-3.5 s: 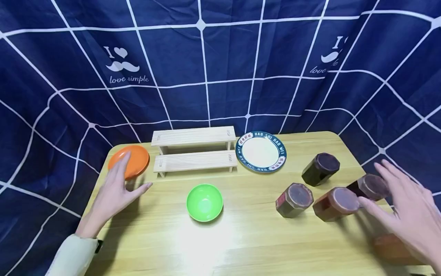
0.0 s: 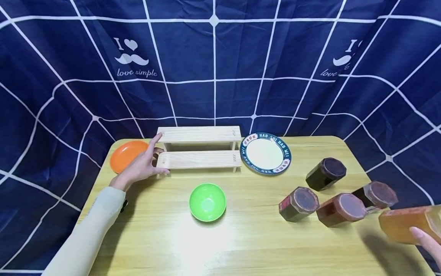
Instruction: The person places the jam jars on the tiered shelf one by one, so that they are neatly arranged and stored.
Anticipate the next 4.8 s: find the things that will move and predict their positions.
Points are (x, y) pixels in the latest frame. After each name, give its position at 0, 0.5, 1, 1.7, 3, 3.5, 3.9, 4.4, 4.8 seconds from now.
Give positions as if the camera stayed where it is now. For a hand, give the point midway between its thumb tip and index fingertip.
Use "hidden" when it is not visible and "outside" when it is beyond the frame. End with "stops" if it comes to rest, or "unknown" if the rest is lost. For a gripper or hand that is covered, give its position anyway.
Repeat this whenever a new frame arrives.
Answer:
yellow-orange jam jar: hidden (404, 198) (362, 169) (301, 152) (213, 129) (195, 122) (188, 123) stops

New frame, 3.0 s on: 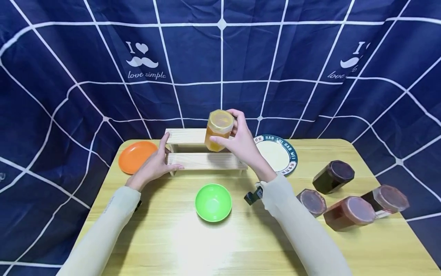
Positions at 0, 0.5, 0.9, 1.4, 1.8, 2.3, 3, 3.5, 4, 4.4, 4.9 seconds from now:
yellow-orange jam jar: (219, 130) (202, 123) (195, 124) stops
right hand: (224, 124) (207, 116) (199, 116) (197, 115) (197, 115) (202, 115) (228, 114) (256, 127) (298, 150) (320, 176) (317, 196)

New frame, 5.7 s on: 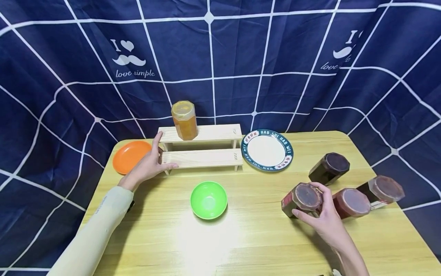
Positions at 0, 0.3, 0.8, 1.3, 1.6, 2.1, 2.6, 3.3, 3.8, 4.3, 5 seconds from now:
dark jam jar with red label: (301, 200) (301, 200) (301, 196) (295, 185) (287, 175) (270, 157) (252, 142) (232, 126) (220, 121) stops
right hand: (310, 198) (310, 198) (311, 193) (306, 181) (298, 170) (280, 150) (261, 134) (239, 118) (225, 112) (221, 110) (225, 112)

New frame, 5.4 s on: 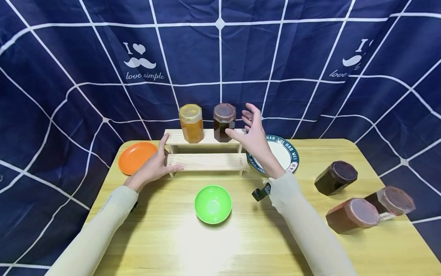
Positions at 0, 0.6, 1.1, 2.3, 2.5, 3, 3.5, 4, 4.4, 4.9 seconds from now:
red jam jar: (352, 215) (352, 215) (352, 215) (352, 215) (352, 215) (352, 215) (353, 216) (352, 215) (350, 212) (339, 201)
right hand: (244, 116) (271, 124) (300, 135) (387, 193) (388, 200) (379, 211) (370, 214) (367, 214) (367, 211) (356, 199)

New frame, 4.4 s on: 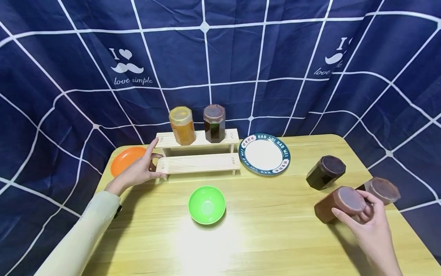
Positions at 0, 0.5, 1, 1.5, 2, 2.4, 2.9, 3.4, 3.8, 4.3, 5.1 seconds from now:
red jam jar: (339, 205) (328, 195) (306, 178) (276, 163) (246, 159) (223, 154) (200, 155) (187, 154) (181, 155) (178, 155) (170, 154)
right hand: (355, 203) (344, 192) (320, 173) (287, 156) (256, 152) (230, 148) (206, 148) (191, 148) (185, 150) (190, 155) (183, 157)

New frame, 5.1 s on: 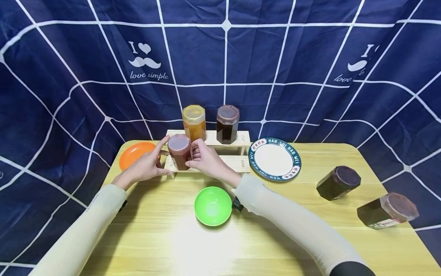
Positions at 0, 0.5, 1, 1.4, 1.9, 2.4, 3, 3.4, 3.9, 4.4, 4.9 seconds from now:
right hand: (193, 156) (199, 155) (213, 155) (226, 156) (250, 159) (280, 160) (326, 166) (355, 172) (363, 174) (354, 177) (351, 178)

